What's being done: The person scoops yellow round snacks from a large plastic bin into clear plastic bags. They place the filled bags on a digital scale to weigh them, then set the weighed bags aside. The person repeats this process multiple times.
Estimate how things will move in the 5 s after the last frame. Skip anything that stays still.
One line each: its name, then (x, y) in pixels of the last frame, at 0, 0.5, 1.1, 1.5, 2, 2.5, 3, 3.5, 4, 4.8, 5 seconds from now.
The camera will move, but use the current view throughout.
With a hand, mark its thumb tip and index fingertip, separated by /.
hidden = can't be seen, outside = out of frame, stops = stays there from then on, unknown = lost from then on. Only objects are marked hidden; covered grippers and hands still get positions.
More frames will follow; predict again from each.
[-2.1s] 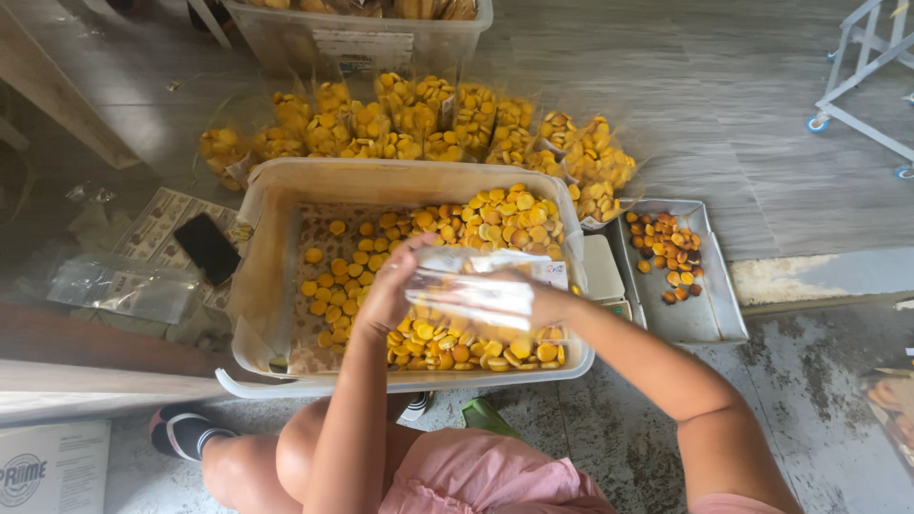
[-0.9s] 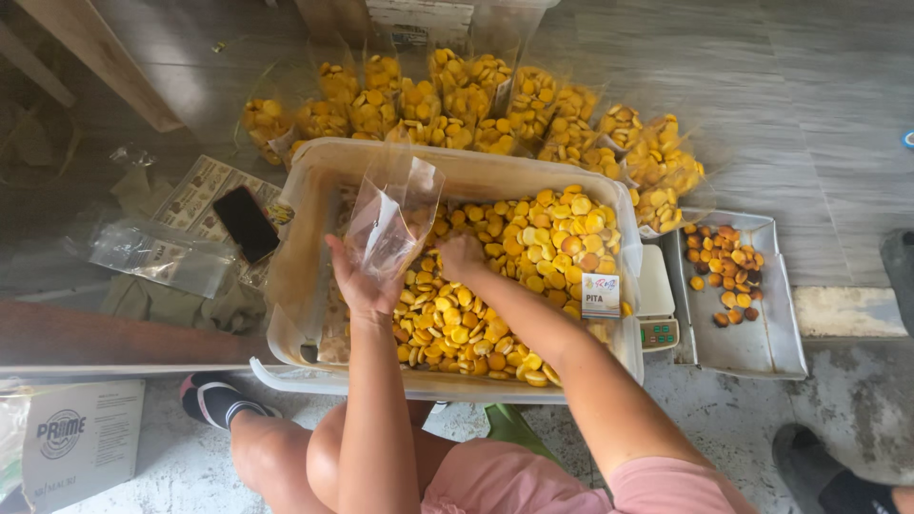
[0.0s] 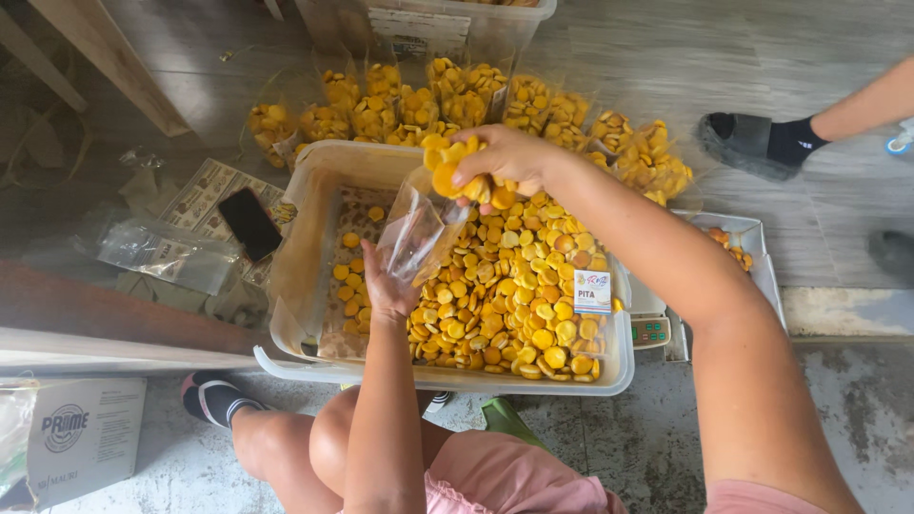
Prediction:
clear plastic snack bag: (421, 231) (434, 237) (361, 217) (371, 220) (408, 235) (417, 233) (432, 237) (371, 215) (343, 210) (398, 230) (413, 234)
left hand: (360, 241)/(402, 231) (375, 231)/(419, 220) (294, 237)/(327, 207) (311, 235)/(348, 206) (345, 230)/(394, 212) (355, 237)/(399, 219) (363, 235)/(415, 220) (313, 238)/(350, 205) (289, 242)/(321, 207) (337, 233)/(381, 211) (350, 236)/(396, 217)
right hand: (458, 179)/(441, 151) (431, 269)/(391, 245) (429, 351)/(379, 325) (446, 298)/(427, 279) (449, 291)/(441, 285) (470, 217)/(456, 192) (458, 232)/(435, 210) (424, 193)/(420, 197) (408, 307)/(392, 265) (455, 282)/(442, 273) (459, 248)/(452, 225)

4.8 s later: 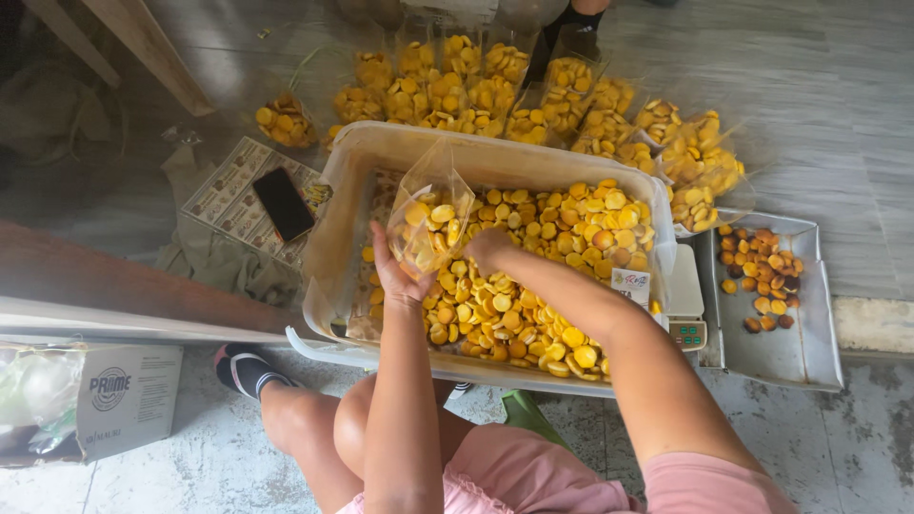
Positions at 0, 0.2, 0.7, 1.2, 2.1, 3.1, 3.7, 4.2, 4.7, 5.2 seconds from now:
clear plastic snack bag: (430, 217) (444, 221) (452, 228) (449, 218) (429, 218) (458, 230) (447, 217) (453, 209) (457, 214) (467, 213)
left hand: (369, 217)/(413, 196) (382, 221)/(428, 203) (392, 225)/(441, 209) (389, 222)/(434, 205) (371, 215)/(416, 194) (398, 227)/(444, 210) (389, 219)/(431, 196) (390, 210)/(438, 187) (392, 209)/(438, 188) (402, 212)/(448, 192)
right hand: (482, 271)/(470, 261) (489, 237)/(483, 213) (485, 216)/(460, 180) (484, 160)/(484, 152) (478, 291)/(452, 266) (496, 201)/(480, 170) (531, 133)/(530, 131) (467, 282)/(452, 253) (494, 253)/(492, 241) (507, 241)/(494, 219)

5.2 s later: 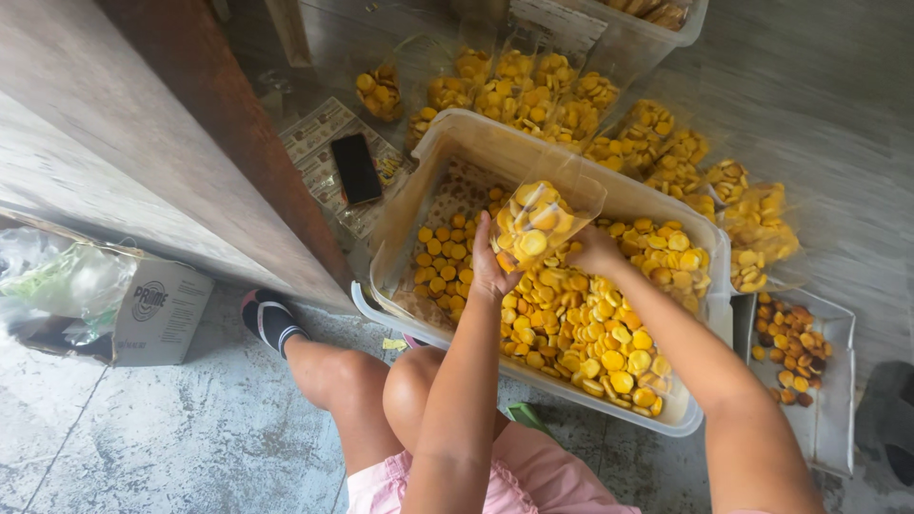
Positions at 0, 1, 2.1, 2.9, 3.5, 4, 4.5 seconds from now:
clear plastic snack bag: (541, 218) (546, 224) (714, 333) (720, 325) (741, 328) (709, 321) (714, 320)
left hand: (481, 202)/(527, 195) (476, 211)/(528, 205) (478, 215)/(510, 214) (513, 253)/(492, 244) (512, 251)/(487, 238) (522, 257)/(494, 238) (526, 258)/(497, 236)
right hand: (558, 256)/(551, 233) (568, 187)/(565, 175) (799, 368)/(809, 365) (718, 363)/(736, 343) (760, 347)/(772, 336) (695, 328)/(711, 292) (722, 313)/(714, 296)

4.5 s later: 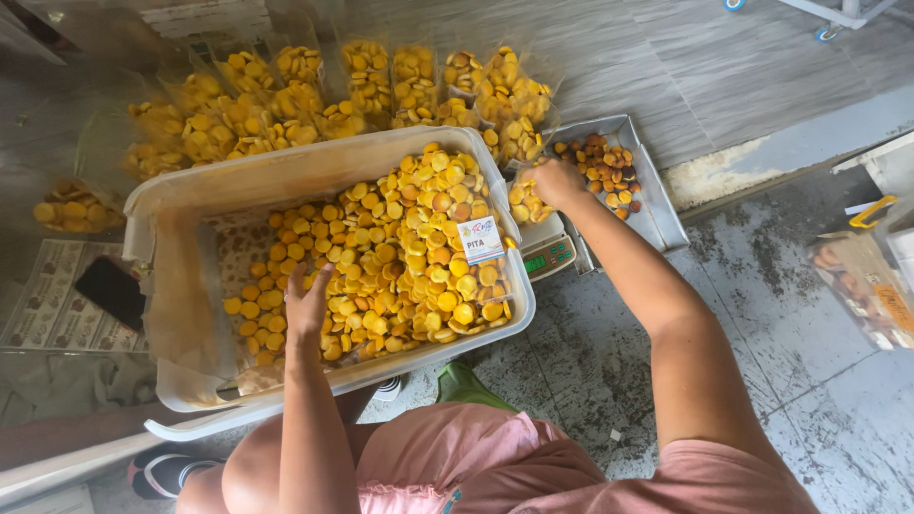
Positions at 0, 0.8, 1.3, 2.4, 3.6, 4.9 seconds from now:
left hand: (330, 264)/(301, 258) (237, 281)/(242, 284) (242, 277)/(241, 287) (258, 270)/(260, 271) (282, 265)/(280, 270) (247, 277)/(239, 289)
right hand: (529, 188)/(516, 178) (471, 203)/(463, 154) (521, 197)/(517, 178) (539, 182)/(531, 184) (536, 173)/(531, 172) (535, 186)/(542, 172)

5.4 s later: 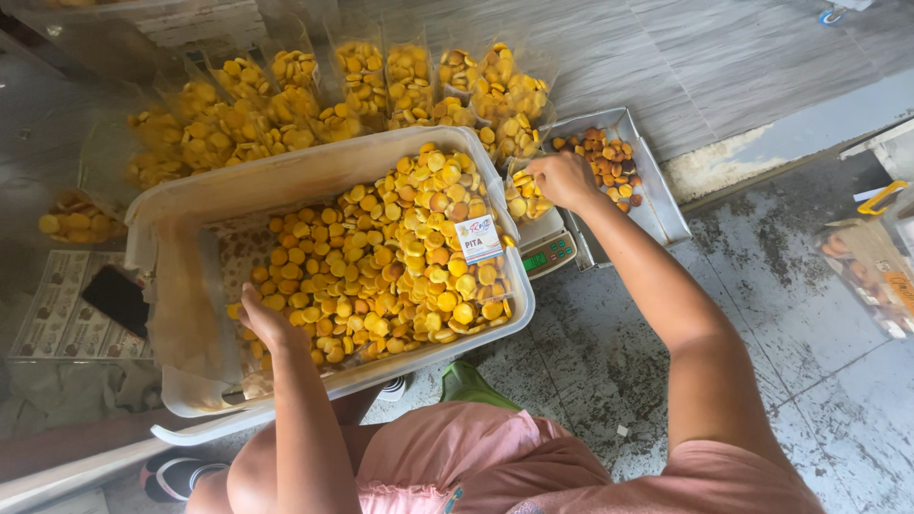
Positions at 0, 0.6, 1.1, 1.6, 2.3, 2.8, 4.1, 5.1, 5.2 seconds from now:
clear plastic snack bag: (527, 193) (526, 194) (526, 194) (528, 183) (530, 191) (545, 194) (434, 42) stops
large plastic bin of yellow snacks: (330, 267) (330, 267) (330, 267) (330, 267) (330, 267) (330, 267) (364, 284) (388, 259) (400, 251)
left hand: (245, 286)/(241, 296) (250, 286)/(248, 296) (250, 286)/(249, 295) (250, 282)/(249, 292) (232, 298)/(221, 334) (260, 287)/(210, 309) (170, 379)/(172, 367) (233, 335)/(232, 337) (251, 333)/(247, 335)
right hand: (535, 172)/(524, 169) (534, 188)/(534, 184) (542, 208)/(539, 186) (504, 165)/(509, 150) (542, 204)/(556, 166) (551, 177)/(561, 176) (439, 34)/outside (528, 217)/(533, 223) (532, 212)/(536, 215)

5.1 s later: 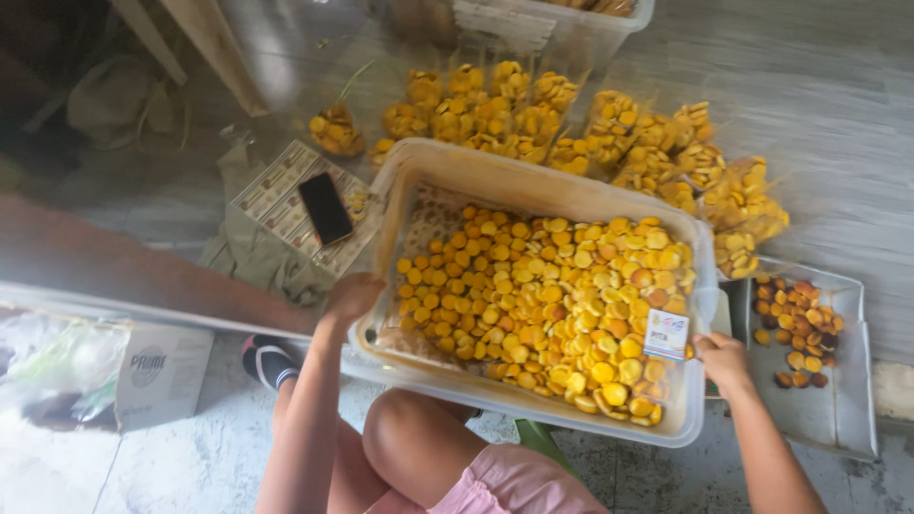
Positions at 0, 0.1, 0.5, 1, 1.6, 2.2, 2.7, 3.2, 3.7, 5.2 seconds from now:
large plastic bin of yellow snacks: (536, 290) (550, 290) (576, 294) (589, 290) (584, 292) (569, 308) (567, 309) (570, 306) (564, 305) (497, 254)
black smartphone: (326, 208) (326, 208) (326, 208) (326, 208) (326, 208) (325, 208) (311, 205) (301, 214) (306, 206) (346, 239)
empty clear bag with PITA label: (665, 334) (665, 334) (665, 334) (665, 334) (665, 334) (665, 334) (665, 334) (665, 334) (665, 334) (451, 345)
left hand: (385, 282)/(379, 281) (399, 288)/(390, 286) (440, 313)/(396, 278) (434, 314)/(409, 281) (423, 314)/(393, 281) (342, 228)/(308, 235) (340, 225)/(276, 221) (331, 240)/(265, 218) (332, 208)/(267, 197) (415, 283)/(425, 283)
right hand: (691, 329)/(689, 335) (698, 327)/(698, 331) (711, 323)/(715, 331) (714, 326)/(716, 333) (719, 329)/(732, 349) (709, 336)/(725, 345) (702, 340)/(706, 328) (706, 337)/(718, 337) (702, 330)/(726, 344) (663, 369)/(699, 359)

